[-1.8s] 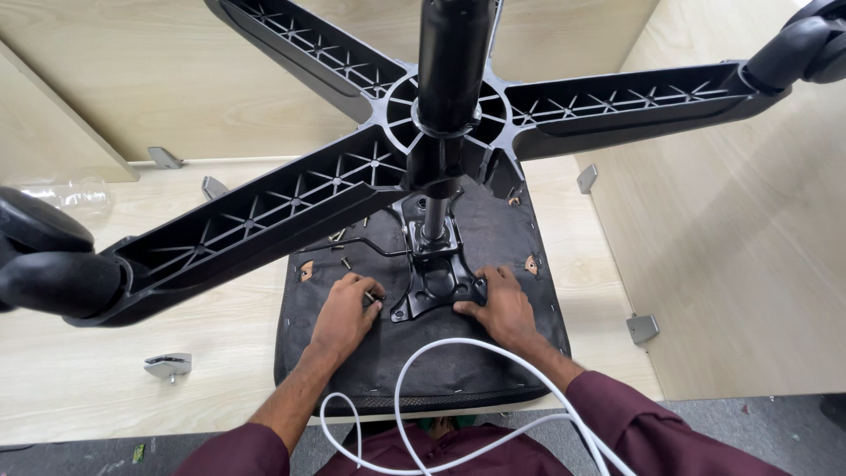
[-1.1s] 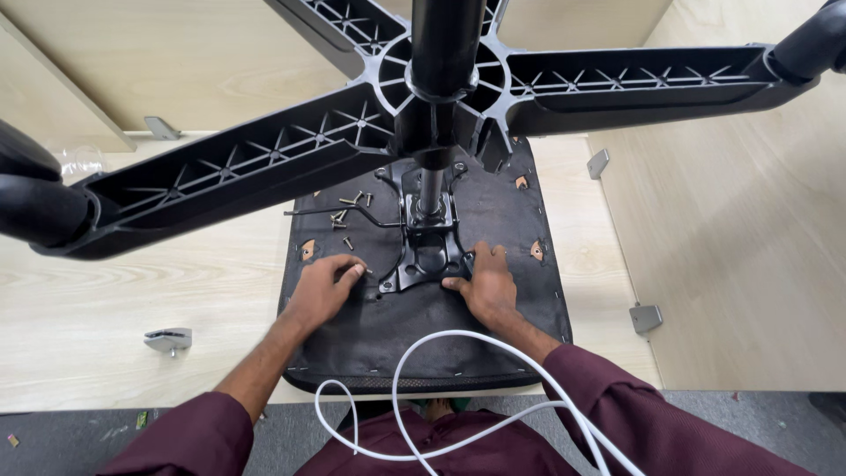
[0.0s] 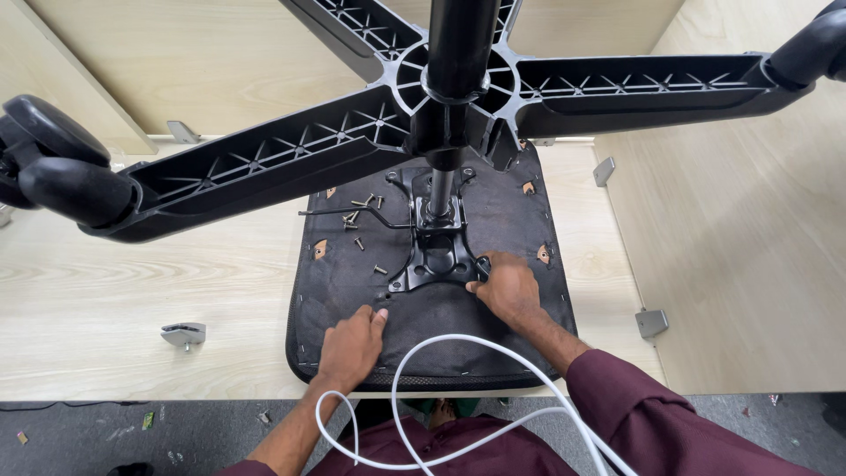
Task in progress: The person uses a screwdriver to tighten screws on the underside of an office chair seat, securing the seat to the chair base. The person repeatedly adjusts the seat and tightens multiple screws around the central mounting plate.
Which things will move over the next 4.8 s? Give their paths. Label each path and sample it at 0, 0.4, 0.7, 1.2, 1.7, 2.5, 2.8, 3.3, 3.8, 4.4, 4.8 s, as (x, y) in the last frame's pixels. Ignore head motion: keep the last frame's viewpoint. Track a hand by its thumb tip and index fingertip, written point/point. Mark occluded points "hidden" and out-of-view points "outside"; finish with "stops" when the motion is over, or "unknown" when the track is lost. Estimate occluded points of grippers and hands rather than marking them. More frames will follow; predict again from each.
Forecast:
black-handled screwdriver: (484, 266) (557, 313) (499, 317) (531, 305) (581, 352) (566, 317) stops
silver screw: hidden hidden hidden hidden hidden (213, 291) (189, 239) (135, 128) (297, 240) (308, 247) (312, 246)
left hand: (384, 312)/(376, 326) (379, 305)/(373, 330) (371, 301)/(372, 322) (332, 297)/(327, 317) (332, 327)/(280, 324) (223, 278)/(221, 284) (78, 206)/(123, 209) (83, 90)/(131, 101) (297, 239)/(301, 244) (307, 245)/(309, 241) (318, 247)/(315, 245)
right hand: (468, 287)/(481, 267) (500, 287)/(500, 273) (468, 324)/(489, 267) (508, 318)/(523, 290) (531, 317)/(562, 327) (534, 323)/(565, 330) stops

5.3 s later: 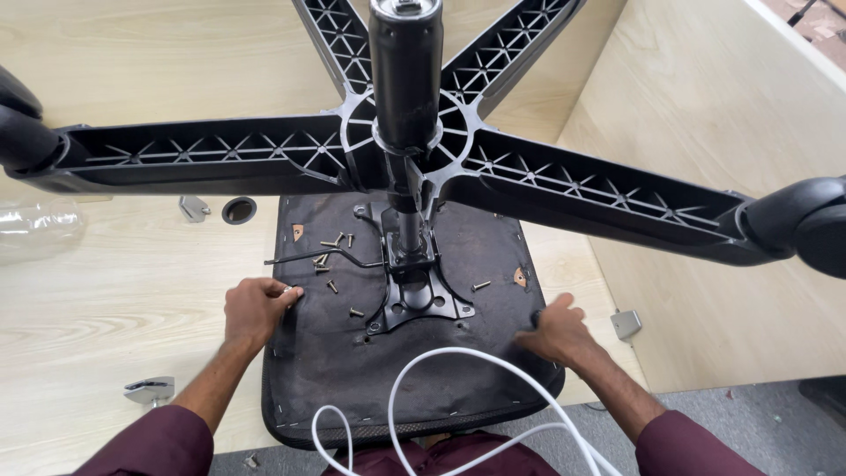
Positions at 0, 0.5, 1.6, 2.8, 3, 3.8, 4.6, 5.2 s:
black-handled screwdriver: (539, 321) (388, 300) (291, 252) (252, 259) stops
left hand: (300, 294)/(287, 295) (295, 293)/(286, 294) (295, 292)/(289, 296) (299, 292)/(292, 296) (297, 294)/(289, 291) (263, 251)/(248, 227) (276, 282)/(254, 258) (294, 298)/(293, 287)
right hand: (512, 333)/(561, 307) (343, 291)/(370, 289) (283, 253)/(285, 217) (263, 263)/(203, 226) (252, 268)/(207, 230) (232, 233)/(241, 201) (219, 249)/(211, 223) (221, 251)/(214, 222)

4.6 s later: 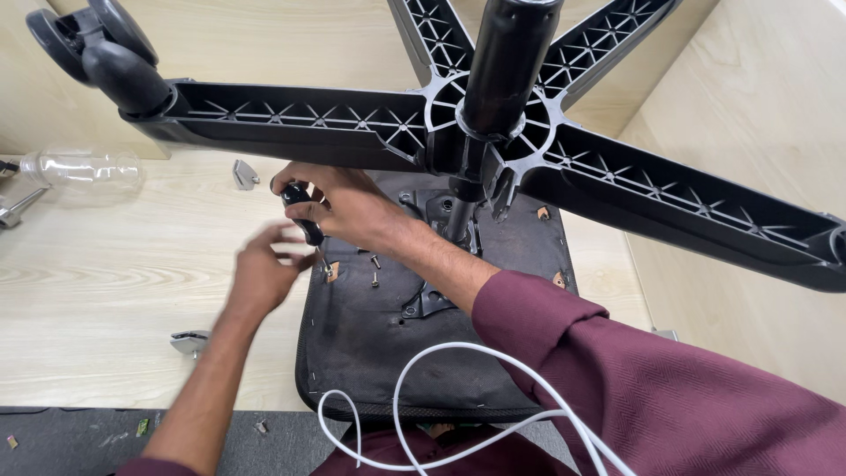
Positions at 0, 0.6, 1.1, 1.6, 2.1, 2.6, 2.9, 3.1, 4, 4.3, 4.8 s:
five-arm chair base with casters: (492, 122) (492, 122) (492, 122) (492, 122) (492, 122) (492, 122) (492, 122) (492, 122) (475, 116) stops
left hand: (321, 256)/(302, 230) (333, 274)/(332, 264) (318, 233)/(311, 222) (325, 229)/(317, 213) (330, 233)/(311, 222) (320, 232)/(307, 223) (320, 237)/(307, 217) (325, 232)/(310, 214) (198, 54)/(245, 64) (209, 73)/(239, 76) (259, 220)/(259, 167)
right hand: (281, 217)/(276, 191) (282, 219)/(277, 191) (277, 221)/(284, 177) (288, 216)/(288, 181) (284, 220)/(297, 192) (287, 216)/(298, 189) (288, 212)/(289, 189) (285, 219)/(304, 185) (278, 231)/(289, 208) (278, 230)/(289, 206) (268, 227)/(272, 200)

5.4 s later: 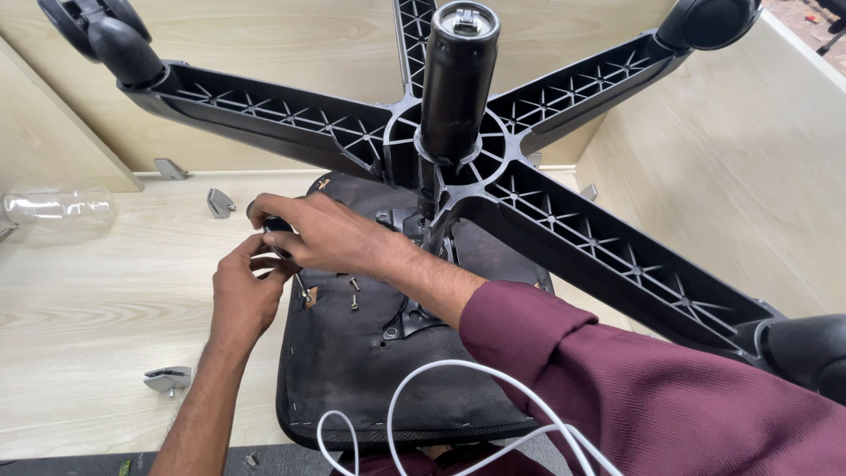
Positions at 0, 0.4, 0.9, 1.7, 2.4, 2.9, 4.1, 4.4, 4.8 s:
left hand: (294, 261)/(284, 245) (299, 260)/(286, 251) (299, 258)/(296, 238) (309, 260)/(302, 249) (306, 267)/(301, 256) (307, 273)/(294, 263) (293, 260)/(297, 243) (306, 263)/(295, 253) (295, 264)/(297, 243)
right hand: (266, 239)/(257, 219) (253, 252)/(226, 217) (273, 243)/(255, 223) (275, 243)/(282, 216) (271, 249)/(253, 209) (267, 265)/(259, 233) (284, 234)/(274, 220) (278, 245)/(288, 219) (285, 239)/(278, 222)

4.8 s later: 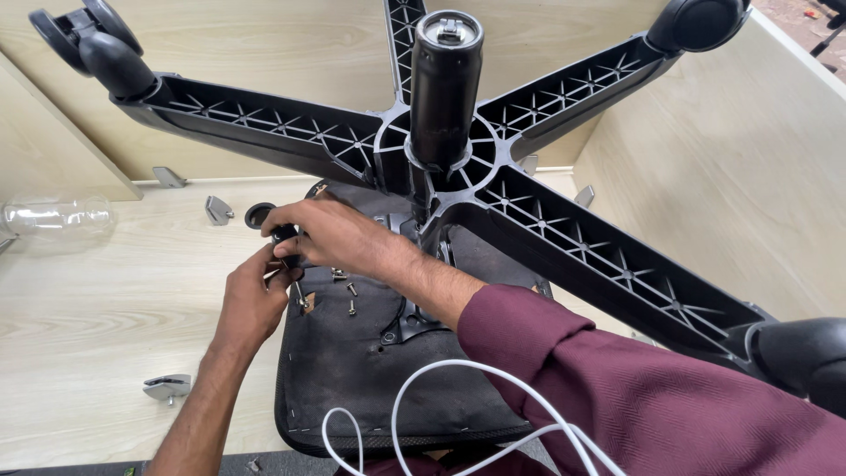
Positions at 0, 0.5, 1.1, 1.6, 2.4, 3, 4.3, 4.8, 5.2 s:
left hand: (290, 273)/(292, 252) (287, 270)/(290, 251) (292, 269)/(287, 254) (293, 270)/(286, 257) (303, 279)/(297, 266) (302, 266)/(295, 254) (302, 270)/(288, 250) (302, 267)/(287, 242) (296, 262)/(277, 243)
right hand: (278, 250)/(271, 233) (281, 240)/(261, 227) (271, 241)/(261, 223) (267, 247)/(266, 228) (273, 265)/(302, 241) (270, 263)/(271, 212) (267, 250)/(276, 230) (285, 251)/(271, 238) (283, 254)/(257, 239)

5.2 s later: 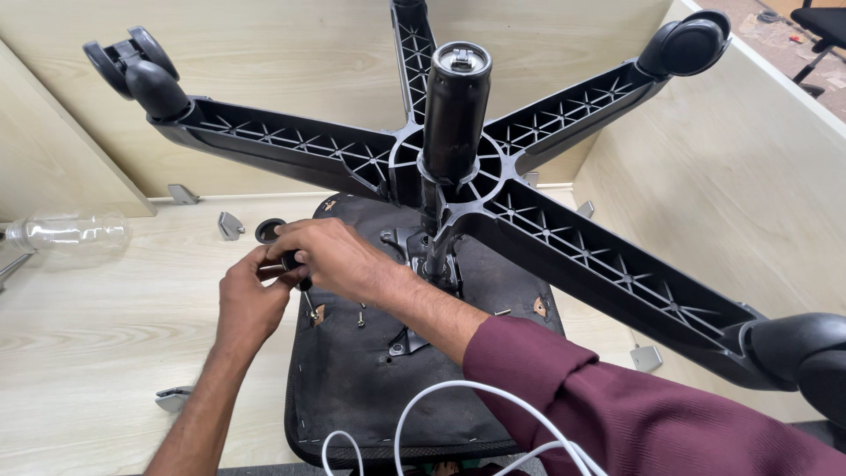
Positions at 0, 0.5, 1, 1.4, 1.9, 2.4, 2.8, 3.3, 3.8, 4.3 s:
left hand: (305, 274)/(287, 255) (308, 276)/(289, 267) (312, 280)/(285, 262) (311, 282)/(289, 264) (307, 279)/(292, 260) (302, 283)/(287, 264) (302, 286)/(298, 267) (310, 289)/(305, 273) (309, 286)/(305, 273) (321, 288)/(314, 271)
right hand: (294, 266)/(270, 252) (276, 266)/(261, 240) (274, 270)/(288, 242) (275, 269)/(279, 256) (273, 272)/(267, 252) (277, 272)/(265, 255) (282, 270)/(297, 245) (273, 281)/(296, 257) (281, 269)/(301, 246) (290, 265)/(304, 250)

